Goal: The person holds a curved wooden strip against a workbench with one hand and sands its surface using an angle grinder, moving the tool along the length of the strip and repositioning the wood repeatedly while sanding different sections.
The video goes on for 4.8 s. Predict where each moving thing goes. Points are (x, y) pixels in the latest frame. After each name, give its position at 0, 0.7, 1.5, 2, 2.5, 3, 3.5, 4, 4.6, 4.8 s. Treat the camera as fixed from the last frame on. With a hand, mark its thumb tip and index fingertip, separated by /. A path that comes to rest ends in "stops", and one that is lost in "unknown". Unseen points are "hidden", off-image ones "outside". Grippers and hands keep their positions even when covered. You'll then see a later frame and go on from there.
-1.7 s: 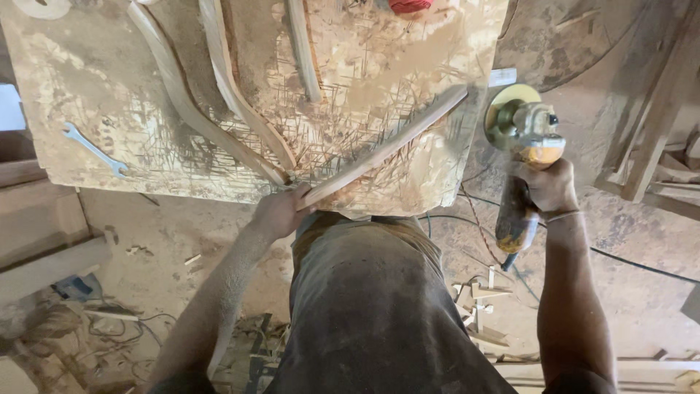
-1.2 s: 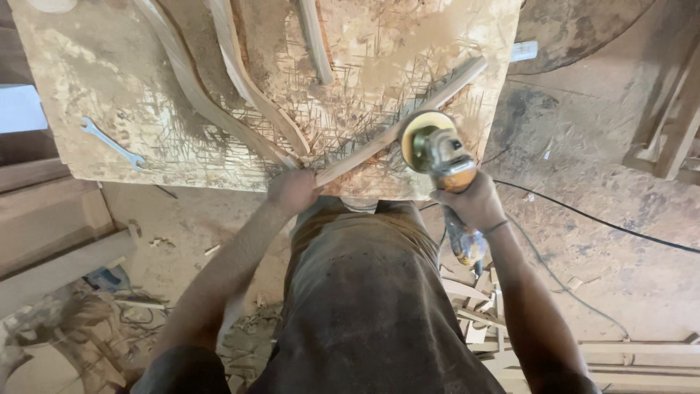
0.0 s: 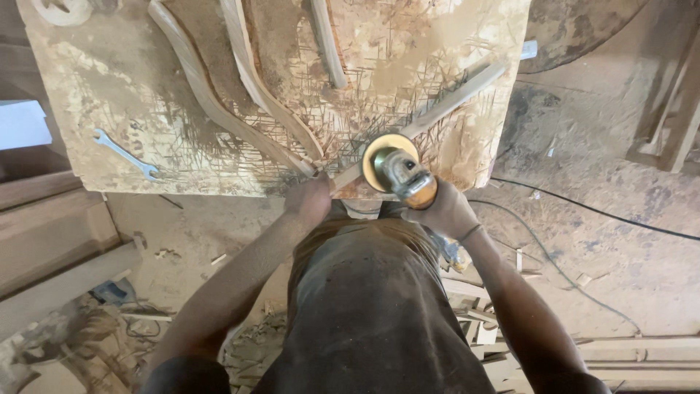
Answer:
orange angle grinder: (418, 192) (471, 150) (448, 161) (511, 127) (414, 186) (536, 119) (500, 173) (476, 194) (470, 157) (495, 138)
curved wooden strip: (416, 128) (415, 127) (420, 132) (433, 133) (436, 125) (432, 137) (426, 121) (400, 121) (404, 129) (408, 129)
left hand: (324, 189)/(322, 182) (315, 183)/(312, 171) (320, 192)/(311, 183) (324, 198)/(318, 184) (323, 202)/(315, 189) (327, 209)/(320, 191) (325, 193)/(320, 175) (342, 194)/(326, 188) (340, 200)/(333, 187) (342, 200)/(333, 187)
right hand: (405, 214)/(418, 190) (448, 169)/(465, 155) (430, 180)/(444, 164) (488, 144)/(507, 132) (407, 208)/(424, 185) (513, 130)/(529, 121) (477, 180)/(483, 169) (453, 201)/(461, 189) (448, 172)/(462, 156) (468, 151)/(480, 139)

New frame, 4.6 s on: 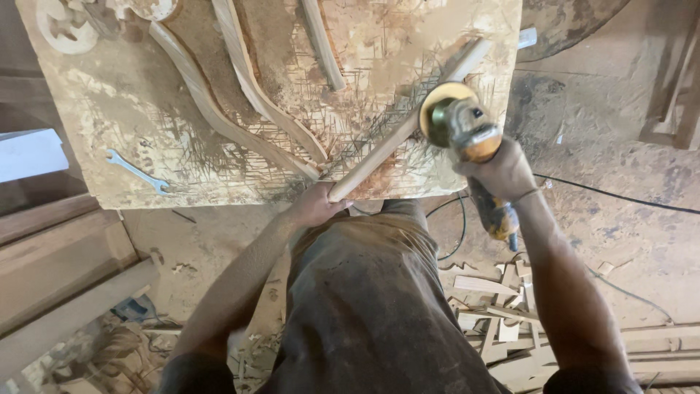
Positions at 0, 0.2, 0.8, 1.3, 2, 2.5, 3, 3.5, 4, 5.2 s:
orange angle grinder: (478, 151) (502, 130) (491, 122) (594, 96) (603, 159) (618, 143) (588, 195) (570, 210) (593, 191) (455, 179)
curved wooden strip: (407, 128) (408, 127) (412, 124) (436, 126) (433, 116) outside (323, 57) stops
S-curved wooden strip: (249, 85) (249, 85) (249, 85) (249, 85) (249, 85) (249, 85) (227, 36) (303, 62) (400, 118) (456, 126)
left hand: (351, 204)/(343, 192) (352, 205)/(344, 192) (348, 210)/(340, 199) (347, 196)/(331, 191) (357, 187)/(345, 176) (320, 81)/(303, 68) (300, 101)/(266, 108) (320, 165)/(322, 150) (371, 193)/(354, 166) (360, 188)/(356, 182)
right hand: (457, 168)/(471, 151) (475, 145)/(487, 133) (473, 143)/(486, 123) (577, 97)/(579, 84) (606, 150)/(605, 139) (607, 115)/(603, 108) (572, 156)/(566, 150) (580, 201)/(572, 194) (595, 186)/(593, 174) (438, 197)/(446, 183)

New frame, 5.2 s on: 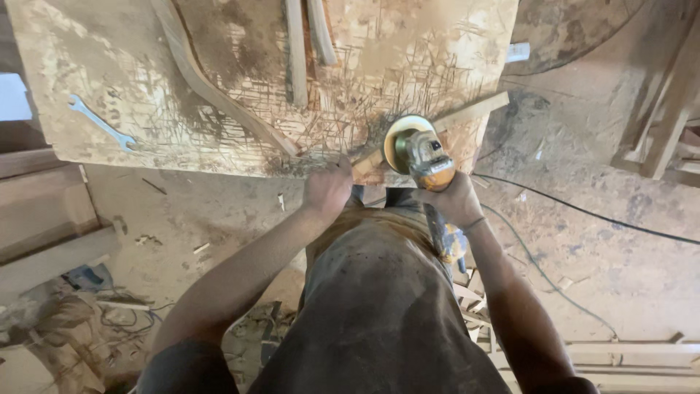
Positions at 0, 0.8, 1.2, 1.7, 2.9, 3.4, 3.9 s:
orange angle grinder: (435, 178) (475, 159) (461, 161) (440, 164) (502, 148) (509, 166) (432, 180)
S-curved wooden strip: (443, 124) (419, 133) (410, 138) (398, 143) (418, 130) (422, 128) (431, 127)
left hand: (340, 177)/(337, 171) (339, 173)/(337, 162) (332, 178)/(332, 168) (330, 178)/(330, 167) (325, 176)/(324, 166) (337, 172)/(336, 160) (340, 175)/(335, 168)
right hand: (417, 194)/(426, 181) (449, 168)/(472, 156) (442, 176)/(467, 164) (430, 179)/(455, 164) (481, 162)/(495, 151) (488, 173)/(494, 164) (416, 197)/(421, 193)

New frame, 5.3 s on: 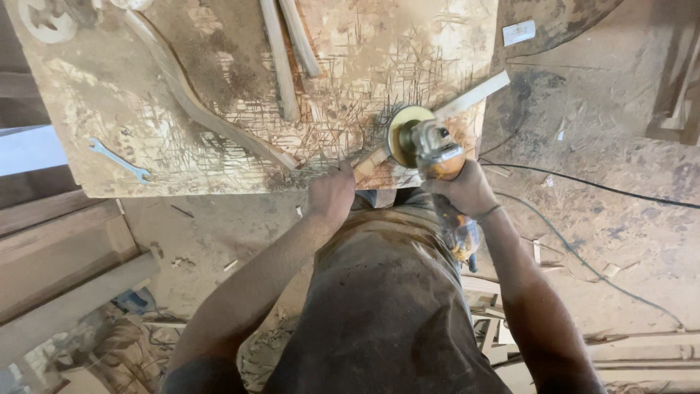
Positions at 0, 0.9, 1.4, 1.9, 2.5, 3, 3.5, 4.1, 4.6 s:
orange angle grinder: (443, 167) (492, 140) (433, 170) (515, 131) (442, 164) (548, 119) (453, 156) (584, 140) (597, 154)
S-curved wooden strip: (440, 114) (412, 131) (439, 115) (421, 124) (391, 142) (427, 119) (399, 135) (413, 128) (412, 127)
left hand: (344, 181)/(339, 175) (342, 181)/(336, 174) (336, 181)/(334, 175) (339, 179)/(332, 174) (332, 184)/(328, 174) (332, 180)/(329, 170) (327, 179)/(325, 171) (348, 183)/(328, 165) (354, 185)/(336, 173)
right hand: (427, 186)/(433, 176) (470, 156)/(505, 149) (421, 186)/(437, 171) (493, 144)/(522, 138) (426, 180)/(448, 164) (521, 129)/(547, 122) (440, 175)/(465, 159) (563, 138)/(568, 127) (594, 145)/(594, 139)

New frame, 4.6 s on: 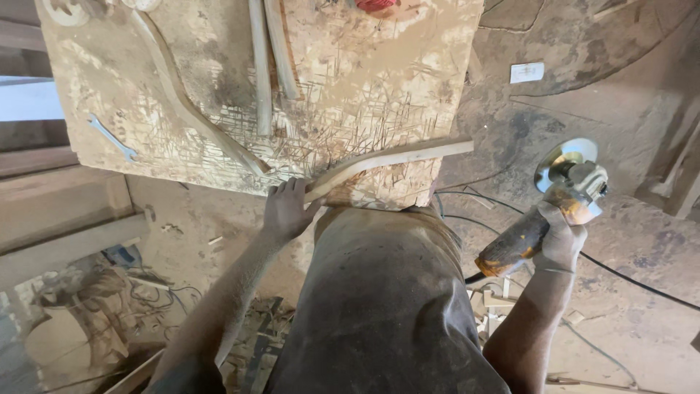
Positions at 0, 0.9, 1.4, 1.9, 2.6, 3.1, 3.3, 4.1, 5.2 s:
orange angle grinder: (549, 216) (523, 210) (425, 207) (439, 201) (438, 199) (390, 203) (400, 208) (395, 204) (389, 208)
S-curved wooden strip: (385, 156) (403, 150) (391, 164) (402, 162) (403, 155) (432, 143) (384, 164) (379, 166) (429, 143)
left hand: (321, 199)/(308, 185) (349, 181)/(344, 160) (355, 181)/(347, 160) (355, 180)/(348, 166) (358, 176)/(353, 159) (353, 178)/(347, 158) (352, 178)/(346, 160) (352, 180)/(347, 160) (345, 181)/(342, 161)
right hand: (546, 207)/(552, 201) (509, 210)/(517, 195) (402, 215)/(417, 202) (414, 209)/(433, 199) (413, 205)/(428, 195) (369, 218)/(401, 207) (376, 219)/(409, 211) (373, 216)/(408, 208) (369, 222)/(400, 212)

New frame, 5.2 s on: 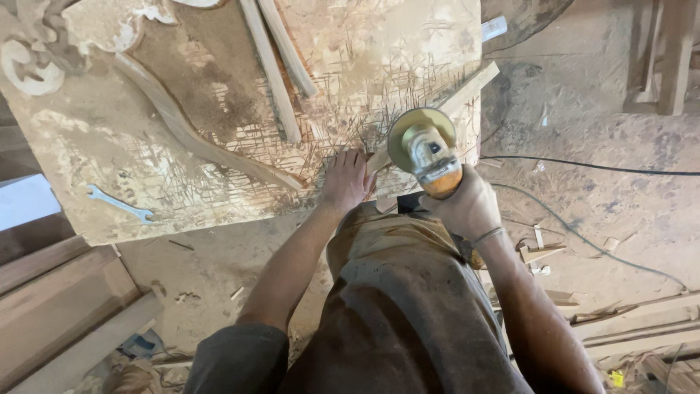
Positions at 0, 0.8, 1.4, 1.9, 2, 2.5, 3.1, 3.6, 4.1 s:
orange angle grinder: (440, 178) (441, 181) (496, 144) (433, 178) (442, 172) (527, 130) (462, 165) (496, 145) (470, 160)
S-curved wooden strip: (446, 107) (439, 112) (417, 131) (429, 122) (435, 120) (418, 130) (391, 160) (413, 147) (396, 158)
left hand: (371, 174)/(361, 155) (368, 177)/(357, 154) (363, 182)/(354, 156) (361, 182)/(353, 162) (361, 183)/(353, 162) (364, 179)/(354, 155) (374, 179)/(362, 166) (371, 184)/(361, 173) (371, 187)/(357, 172)
right hand: (425, 199)/(451, 179) (428, 201)/(452, 179) (475, 164)/(492, 150) (427, 201)/(447, 181) (436, 195)/(454, 175) (503, 143)/(513, 132) (449, 186)/(464, 167) (481, 163)/(490, 152) (464, 180)/(475, 156)

